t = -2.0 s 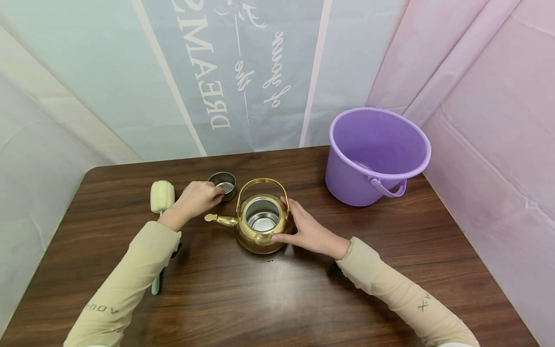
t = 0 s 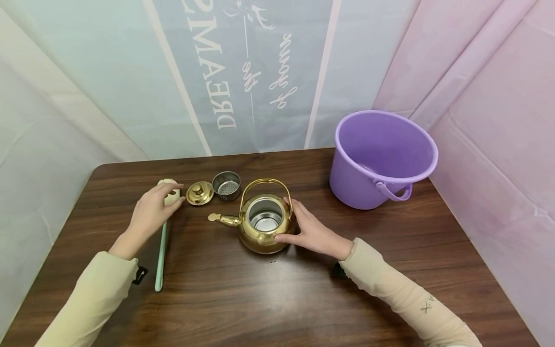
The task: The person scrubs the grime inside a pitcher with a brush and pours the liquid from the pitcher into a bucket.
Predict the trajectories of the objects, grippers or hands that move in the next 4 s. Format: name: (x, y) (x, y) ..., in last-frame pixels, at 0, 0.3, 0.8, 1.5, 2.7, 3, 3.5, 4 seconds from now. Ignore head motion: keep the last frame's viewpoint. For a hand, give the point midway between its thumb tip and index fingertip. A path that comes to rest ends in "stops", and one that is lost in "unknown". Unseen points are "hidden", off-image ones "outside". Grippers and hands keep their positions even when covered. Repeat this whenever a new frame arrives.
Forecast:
sponge brush with green handle: (164, 231) (164, 231) (164, 231) (164, 231) (165, 228) (165, 228) (165, 228) (158, 217)
left hand: (184, 194) (175, 198) (166, 200) (159, 211) (165, 228) (166, 231) (164, 232) (157, 222)

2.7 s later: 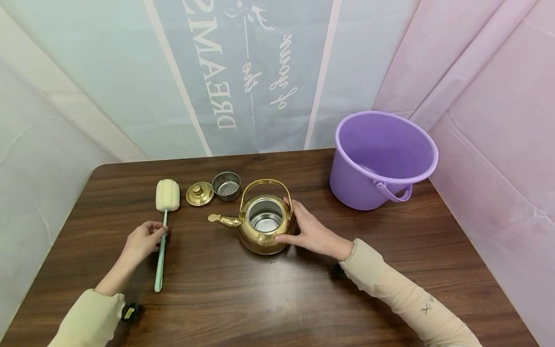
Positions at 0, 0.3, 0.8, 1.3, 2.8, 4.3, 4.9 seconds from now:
sponge brush with green handle: (165, 228) (165, 229) (164, 228) (158, 217) (155, 194) (171, 181) (181, 179)
left hand: (165, 228) (166, 231) (163, 232) (157, 222) (154, 196) (171, 182) (183, 181)

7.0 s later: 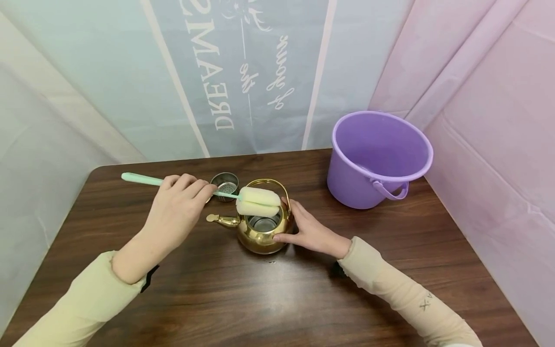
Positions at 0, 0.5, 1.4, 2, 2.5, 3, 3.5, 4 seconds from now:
sponge brush with green handle: (213, 193) (217, 194) (228, 198) (234, 200) (240, 201) (245, 201) stops
left hand: (211, 189) (212, 193) (224, 195) (234, 199) (238, 199) (244, 200) stops

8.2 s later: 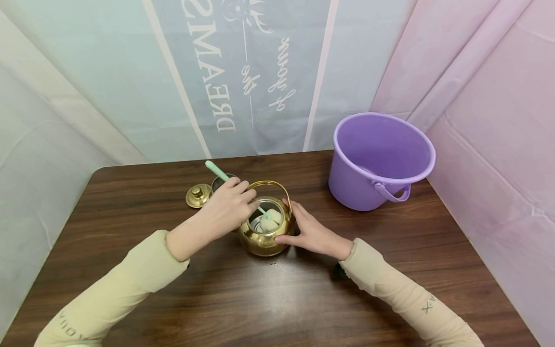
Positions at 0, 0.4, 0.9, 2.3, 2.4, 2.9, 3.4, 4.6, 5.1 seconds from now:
sponge brush with green handle: (251, 201) (251, 199) (249, 198) (242, 200) (242, 201) (240, 203) (241, 206) (252, 203) (253, 200)
left hand: (256, 204) (256, 201) (254, 198) (245, 198) (244, 199) (241, 203) (244, 207) (257, 206) (257, 203)

